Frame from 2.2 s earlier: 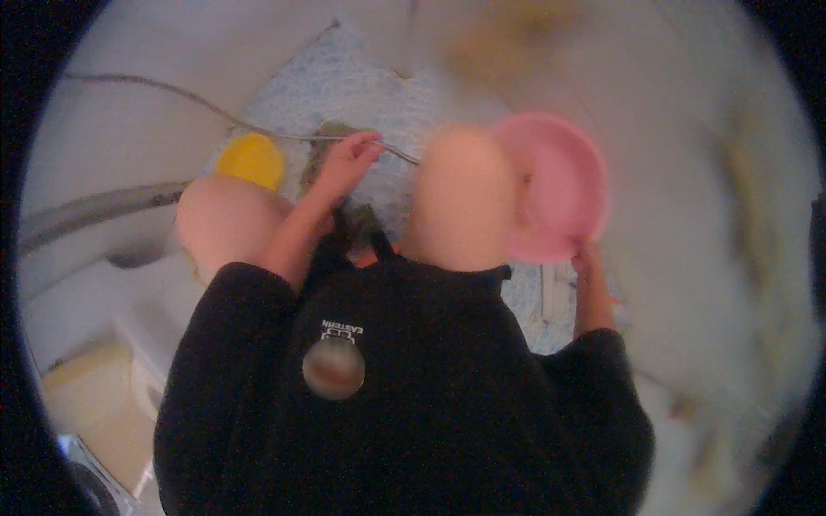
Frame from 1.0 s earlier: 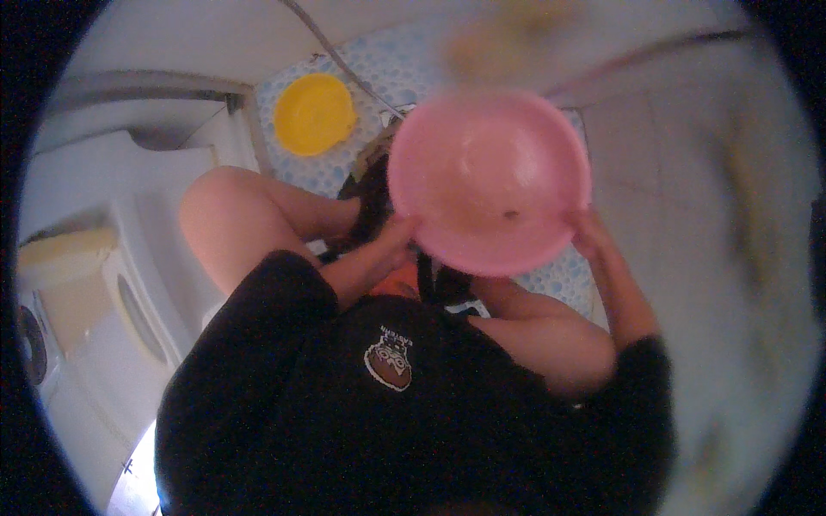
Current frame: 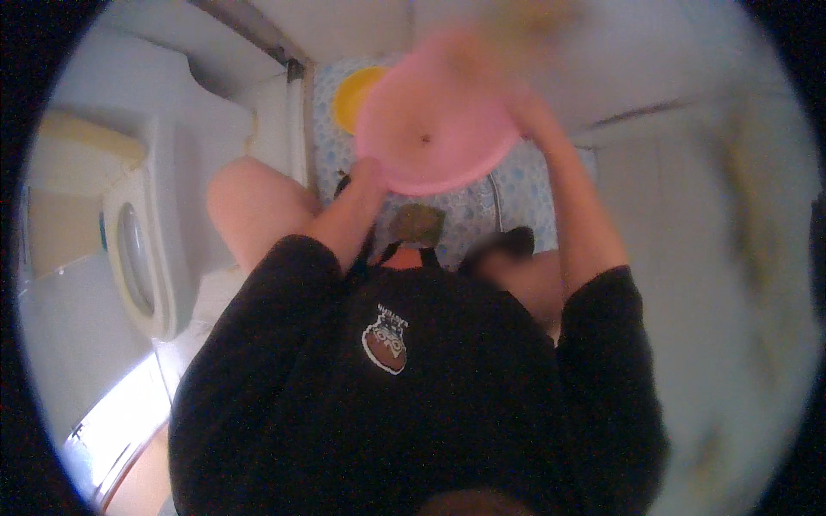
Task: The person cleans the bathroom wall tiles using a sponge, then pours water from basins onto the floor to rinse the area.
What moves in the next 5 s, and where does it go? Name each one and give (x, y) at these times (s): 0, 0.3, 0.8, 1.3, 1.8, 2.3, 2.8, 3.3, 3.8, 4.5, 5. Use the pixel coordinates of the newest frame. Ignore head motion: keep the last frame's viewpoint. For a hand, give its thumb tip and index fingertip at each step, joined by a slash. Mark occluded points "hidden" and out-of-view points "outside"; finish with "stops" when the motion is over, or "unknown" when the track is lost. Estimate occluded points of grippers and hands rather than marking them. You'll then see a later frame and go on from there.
pink plastic basin: (441, 116) (459, 122) (462, 102) (463, 91) (508, 137) (511, 159) (497, 136) stops
left hand: (378, 153)/(385, 146) (395, 158)/(402, 152) (414, 157)/(422, 152) (431, 158)/(441, 161) (358, 188)/(353, 189) (352, 213)/(347, 216) (379, 107)/(379, 101) (390, 99)/(386, 93) (411, 108)/(410, 103) (401, 98)/(397, 96) (402, 105)/(404, 101)
right hand: (503, 102)/(512, 94) (508, 98)/(524, 89) (466, 59)/(487, 56) (428, 36)/(447, 29) (556, 161)/(560, 160) (563, 189)/(578, 189) (554, 168)/(557, 151) (550, 195)/(567, 163) (555, 203)/(564, 176) (558, 194)/(564, 184) (534, 193)/(555, 156)

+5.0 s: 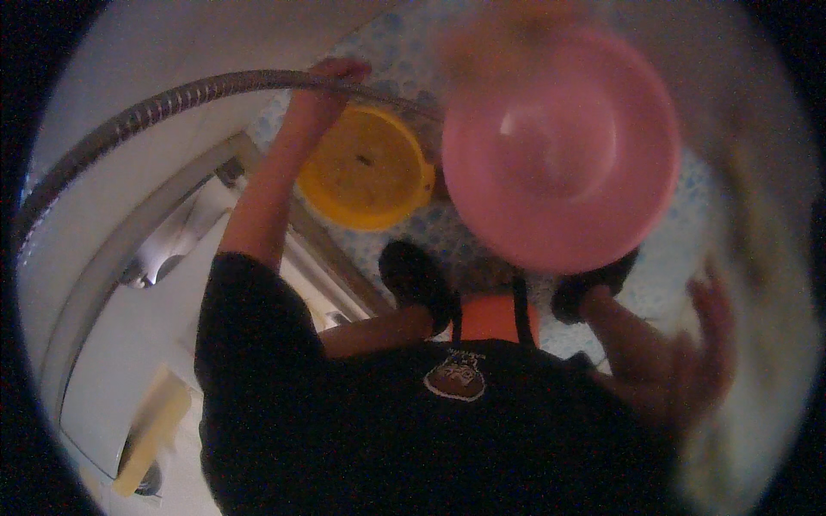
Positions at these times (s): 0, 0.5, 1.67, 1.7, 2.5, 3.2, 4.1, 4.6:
small yellow plastic basin: (364, 168) (364, 168) (384, 218) (385, 209) (433, 144) (343, 197) (252, 433) (258, 432)
left hand: (362, 77)/(364, 67) (382, 22)/(384, 11) (328, 416)/(334, 407) (322, 419)/(330, 411) (301, 409)/(298, 426) (347, 277)/(324, 250) (288, 440)/(272, 418) (282, 452)/(273, 437)
right hand: (629, 364)/(698, 307) (675, 350)/(691, 289) (439, 195)/(433, 166) (436, 187)/(431, 157) (468, 133)/(490, 105) (417, 162)/(413, 141) (328, 421)/(310, 381) (482, 259)/(477, 228)

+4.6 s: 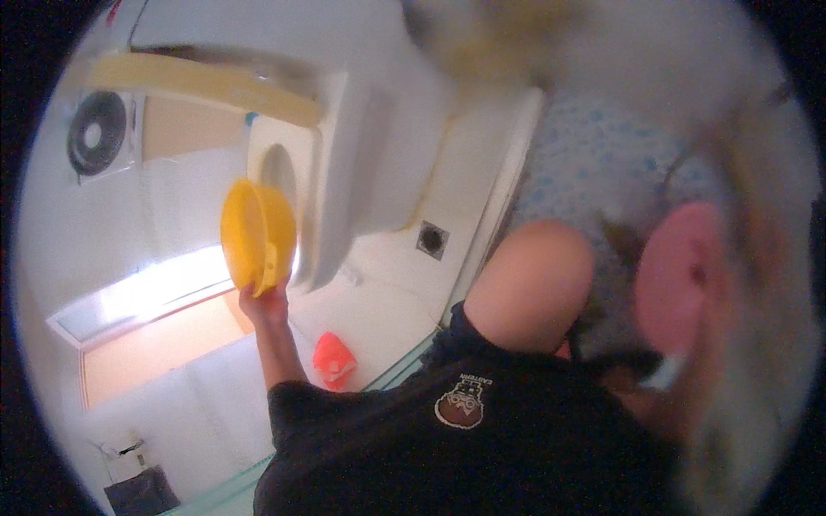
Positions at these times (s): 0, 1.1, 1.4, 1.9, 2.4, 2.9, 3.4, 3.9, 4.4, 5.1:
pink plastic basin: (678, 277) (678, 277) (678, 277) (678, 277) (686, 257) (694, 287) (637, 255) (643, 216) (650, 268) (663, 482)
small yellow plastic basin: (258, 236) (243, 235) (248, 222) (239, 213) (203, 157) (725, 325) (656, 299) (679, 278) (677, 313) (664, 508)
gray-brown cleaning rag: (619, 240) (619, 240) (619, 240) (619, 240) (619, 240) (619, 240) (619, 240) (619, 240) (634, 289) (661, 415)
left hand: (251, 280)/(253, 260) (232, 252)/(236, 244) (233, 240)/(217, 246) (235, 236)/(212, 233) (220, 213)/(219, 183) (665, 234)/(668, 216) (595, 229)/(592, 220) (564, 214)/(553, 205) (561, 257)/(562, 253) (573, 371)/(578, 357)
right hand: (711, 251)/(709, 240) (697, 237)/(698, 213) (701, 257)/(704, 231) (699, 314)/(704, 295) (671, 320)/(673, 319) (677, 313)/(681, 307) (643, 289)/(645, 280) (617, 230)/(623, 216) (629, 302)/(639, 288) (662, 415)/(667, 379)

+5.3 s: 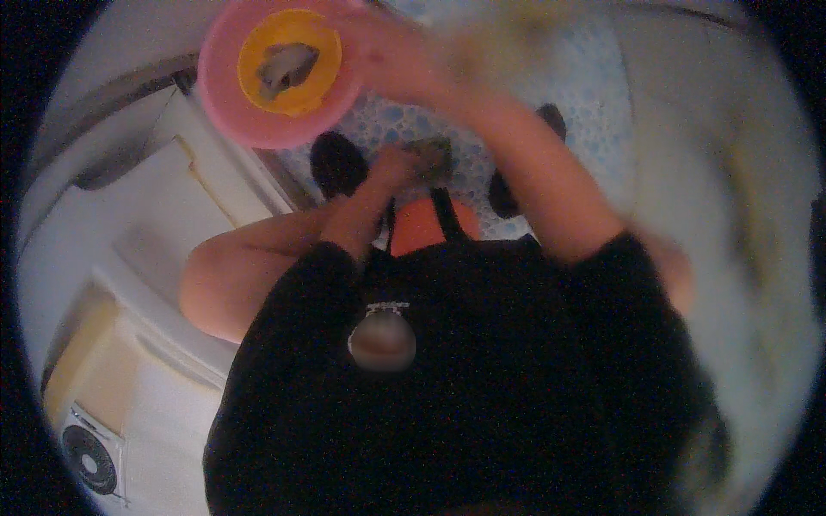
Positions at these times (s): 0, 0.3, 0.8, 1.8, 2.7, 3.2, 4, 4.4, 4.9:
olive green scouring pad: (427, 160) (425, 166) (394, 69) hidden outside (306, 10) hidden hidden hidden
green and black scrubber: hidden hidden hidden hidden outside (348, 23) hidden hidden hidden
left hand: (419, 167)/(414, 152) (440, 184)/(432, 161) (390, 84)/(393, 61) (410, 39)/(406, 30) outside (358, 52)/(333, 8) (481, 5)/(480, 3) (517, 31)/(509, 26) (563, 44)/(550, 41)
right hand: (348, 65)/(330, 35) (521, 81)/(517, 54) (520, 81)/(518, 51) unknown

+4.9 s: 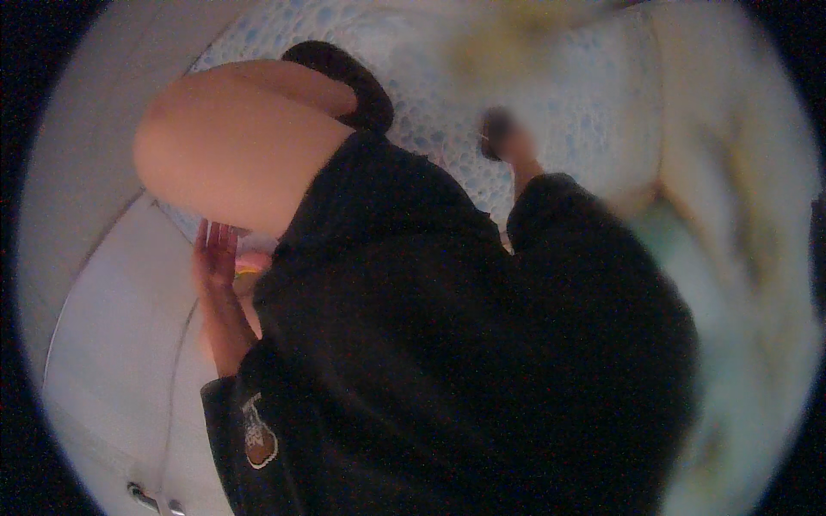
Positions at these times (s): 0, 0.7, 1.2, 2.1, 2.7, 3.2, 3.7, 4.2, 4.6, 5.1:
pink plastic basin: (252, 264) (252, 264) (252, 264) (305, 271) (280, 233) stops
small yellow plastic basin: (248, 275) (248, 275) (269, 273) (305, 269) (281, 226) stops
dark scrubbing sponge: (496, 134) (495, 129) (478, 91) outside (145, 220) (144, 203) (137, 181) (149, 171) (160, 156) (170, 145)
thin wire: hidden hidden hidden hidden hidden hidden hidden hidden (494, 271) (466, 309)
left hand: (200, 229)/(207, 217) (215, 243)/(222, 233) (221, 237)/(227, 224) (353, 326)/(349, 325) (466, 250)/(476, 240) (485, 252)/(493, 251) (488, 191)/(491, 193) (478, 206)/(480, 206) (521, 273)/(522, 277) (459, 226)/(461, 229)
right hand: (493, 127)/(498, 117) (484, 119)/(492, 115) (465, 101)/(485, 82) unknown

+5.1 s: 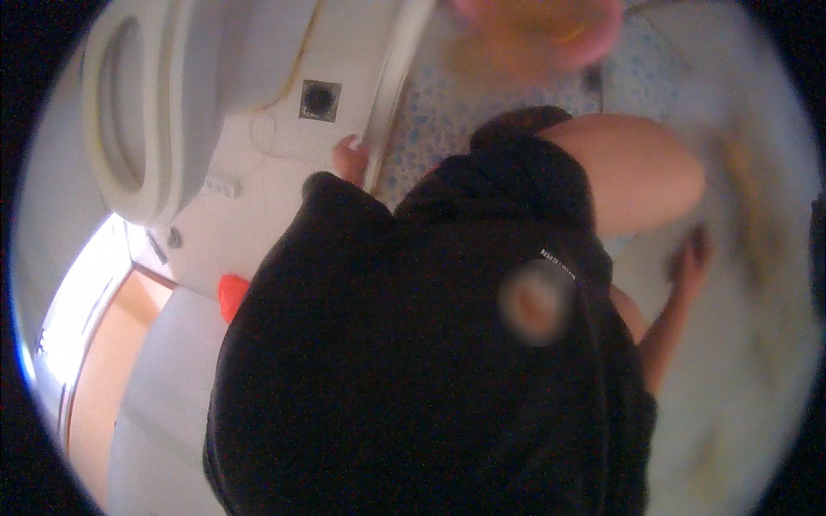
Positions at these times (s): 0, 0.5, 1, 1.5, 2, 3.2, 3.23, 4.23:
dark scrubbing sponge: (688, 254) (699, 317) (761, 417) hidden outside outside outside outside
left hand: (357, 148)/(346, 140) (435, 74)/(425, 58) (748, 173)/(757, 166) (691, 239)/(699, 233) (607, 335)/(619, 332) (585, 375)/(597, 369) (585, 377)/(596, 371) (570, 393)/(582, 384)
right hand: (687, 238)/(700, 231) (689, 305)/(706, 304) (759, 408)/(765, 421) unknown

